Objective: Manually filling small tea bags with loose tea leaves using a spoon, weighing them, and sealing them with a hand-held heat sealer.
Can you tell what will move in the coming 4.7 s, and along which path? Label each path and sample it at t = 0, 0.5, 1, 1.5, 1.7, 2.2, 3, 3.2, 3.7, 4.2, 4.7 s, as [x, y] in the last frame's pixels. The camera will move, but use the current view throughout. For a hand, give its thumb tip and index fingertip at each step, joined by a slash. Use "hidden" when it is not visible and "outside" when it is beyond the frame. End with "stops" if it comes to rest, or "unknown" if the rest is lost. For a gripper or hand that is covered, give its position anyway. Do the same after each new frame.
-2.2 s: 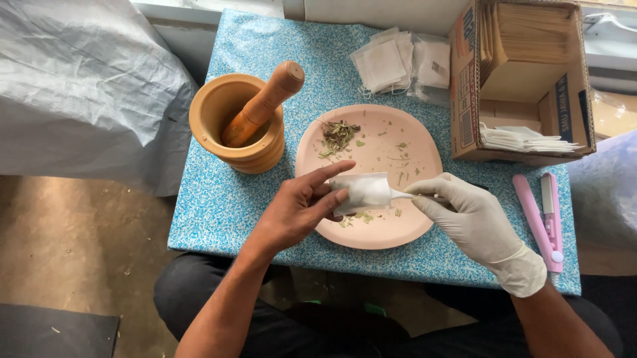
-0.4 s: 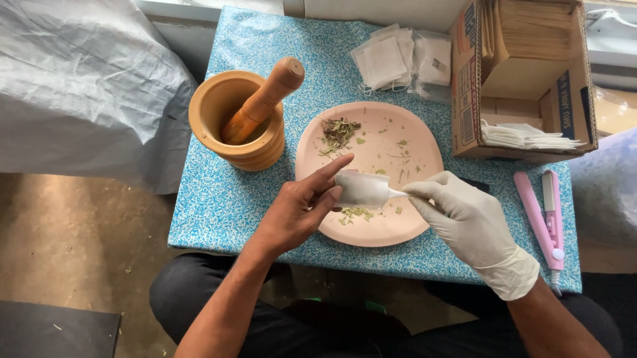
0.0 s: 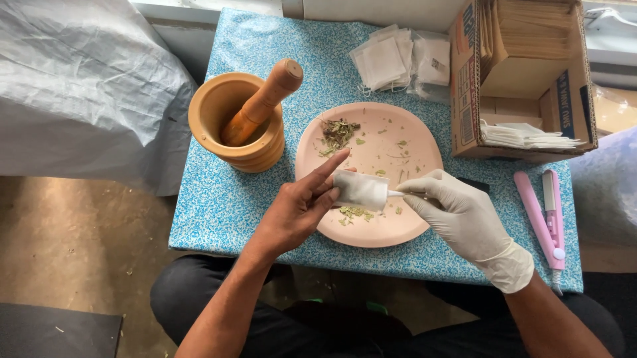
white tea bag with leaves: [359, 190] [357, 185] [339, 176] [341, 180] [349, 188] [348, 187] [362, 195] [365, 198] [359, 194] [364, 195] [335, 180]
white plastic spoon: [395, 193] [398, 191] [415, 184] [424, 181] [422, 193] [419, 199] [401, 198] [398, 203] [398, 201] [403, 202] [411, 195]
left hand: [332, 195]/[343, 154] [328, 186]/[343, 157] [324, 184]/[327, 153] [328, 197]/[330, 160] [333, 203]/[338, 165] [335, 201]/[339, 166] [340, 198]/[342, 146] [342, 199]/[341, 144] [329, 194]/[345, 165] [337, 194]/[355, 163] [309, 176]/[328, 153]
right hand: [406, 195]/[395, 187] [413, 193]/[404, 186] [438, 190]/[429, 181] [444, 197]/[436, 182] [445, 208]/[438, 192] [443, 210]/[435, 198] [420, 206]/[414, 192] [410, 209]/[403, 197] [414, 204]/[403, 196] [424, 205]/[411, 199] [434, 203]/[421, 194]

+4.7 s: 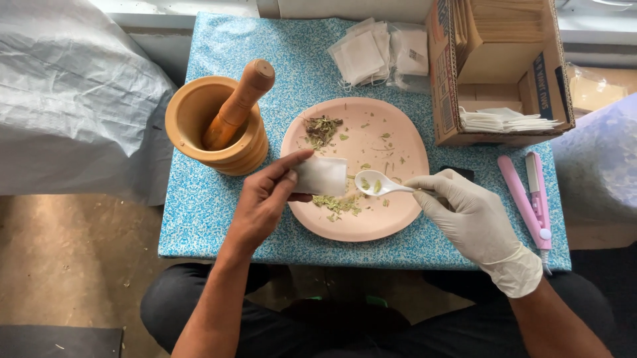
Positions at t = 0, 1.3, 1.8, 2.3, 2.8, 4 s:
white tea bag with leaves: [320, 176] [394, 190] [471, 171] [457, 172] stops
white plastic spoon: [394, 186] [372, 194] stops
left hand: [292, 174]/[309, 150] [380, 211]/[380, 169] [329, 179]/[326, 136] [311, 171]/[306, 134] [269, 160]/[269, 135] [316, 183]/[325, 164]
right hand: [417, 193]/[404, 184] [421, 205]/[430, 163] [490, 165]/[492, 158] [517, 157]/[526, 139] [534, 173]/[533, 168] [512, 166]/[509, 164]

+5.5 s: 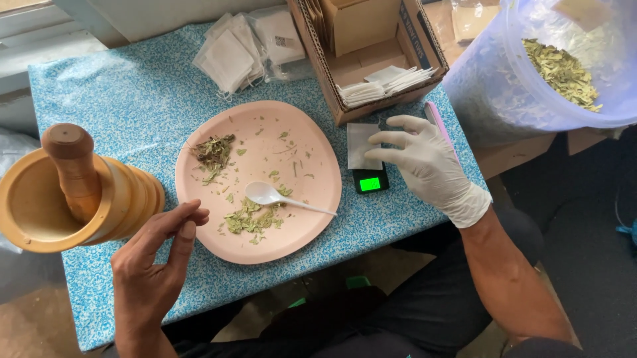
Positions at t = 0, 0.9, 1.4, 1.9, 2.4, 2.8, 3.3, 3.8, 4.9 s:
left hand: [192, 225]/[195, 202] [190, 224]/[192, 201] [193, 229]/[195, 206] [191, 230]/[193, 205] [189, 229]/[193, 205] [189, 231]/[191, 206] [185, 234]/[188, 210] [182, 238]/[185, 212] [188, 241]/[189, 213]
right hand: [400, 150]/[369, 155] [395, 125]/[388, 116] [377, 147]/[382, 116] [380, 140]/[381, 114] [426, 120]/[426, 105] [403, 133]/[410, 139] [394, 137]/[400, 124] [400, 137]/[408, 149] [398, 141]/[395, 152]

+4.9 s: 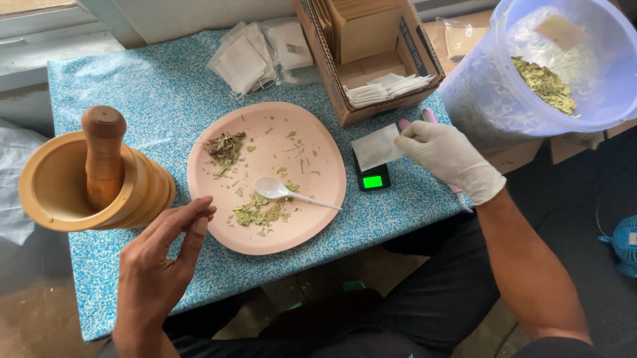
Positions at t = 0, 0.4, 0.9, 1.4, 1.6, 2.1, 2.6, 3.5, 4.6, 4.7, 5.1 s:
white tea bag with leaves: [377, 147] [366, 153] [281, 213] [244, 201] [242, 203] [243, 196] [249, 205] [248, 209] [248, 216] stops
white plastic spoon: [292, 194] [292, 194] [292, 194] [303, 186] [307, 183] [330, 151] [319, 167] [323, 172] [324, 182] [325, 182] [324, 187]
left hand: [208, 225]/[210, 198] [247, 221]/[246, 194] [293, 234]/[289, 203] [241, 224]/[241, 201] [245, 224]/[219, 175] [234, 221]/[238, 187] [246, 230]/[240, 196] [242, 232]/[241, 201] [233, 227]/[233, 254] stops
right hand: [400, 140]/[398, 151] [384, 153]/[385, 155] [306, 203]/[313, 196] [294, 200]/[302, 180] [304, 201]/[309, 189] [353, 157]/[341, 141] [342, 169]/[327, 160] [344, 172]/[329, 162] [348, 183]/[333, 174] [354, 183]/[337, 171] [348, 185]/[330, 176]

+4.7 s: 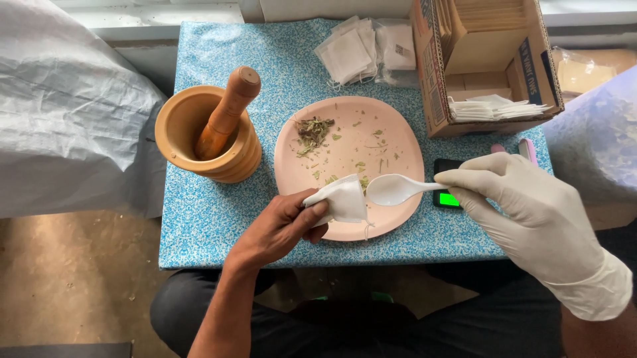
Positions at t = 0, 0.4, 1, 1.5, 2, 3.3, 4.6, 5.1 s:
white tea bag with leaves: [336, 200] [339, 203] [339, 202] [345, 209] [347, 207] [316, 178] [466, 173] [465, 173]
white plastic spoon: [420, 187] [416, 191] [386, 194] [383, 205] [388, 203] [397, 162] [365, 192] [365, 192]
left hand: [326, 206]/[317, 232] [326, 208]/[317, 234] [313, 206]/[317, 154] [329, 209]/[329, 156] [326, 208]/[340, 184] [286, 184]/[294, 152] [329, 195]/[323, 150] [316, 188]/[307, 144]
right hand: [456, 195]/[443, 179] [449, 196]/[432, 182] [414, 196]/[399, 184] [397, 211]/[385, 201] [404, 207]/[393, 202] [418, 169]/[408, 158] [488, 161]/[487, 141] [553, 142]/[556, 117]

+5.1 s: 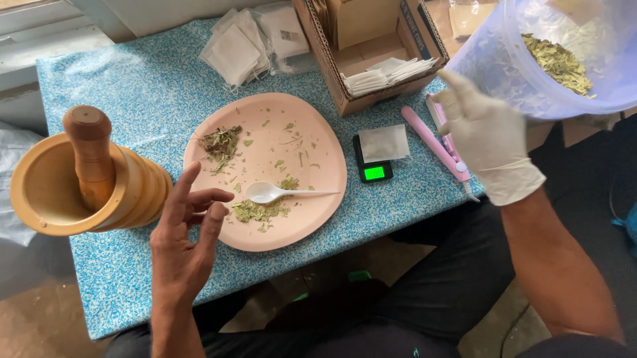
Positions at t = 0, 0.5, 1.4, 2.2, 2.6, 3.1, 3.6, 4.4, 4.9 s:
left hand: [219, 208]/[196, 164] [211, 201]/[196, 168] [206, 203]/[209, 182] [211, 205]/[215, 185] [212, 206]/[216, 186] [212, 206]/[217, 185] [214, 207]/[217, 185] stops
right hand: [443, 93]/[441, 68] [470, 93]/[455, 84] [420, 144]/[423, 164] [409, 142]/[414, 152] [419, 130]/[412, 136] [415, 133]/[403, 121] [409, 146]/[419, 158] [401, 139]/[416, 156] [403, 139]/[415, 152]

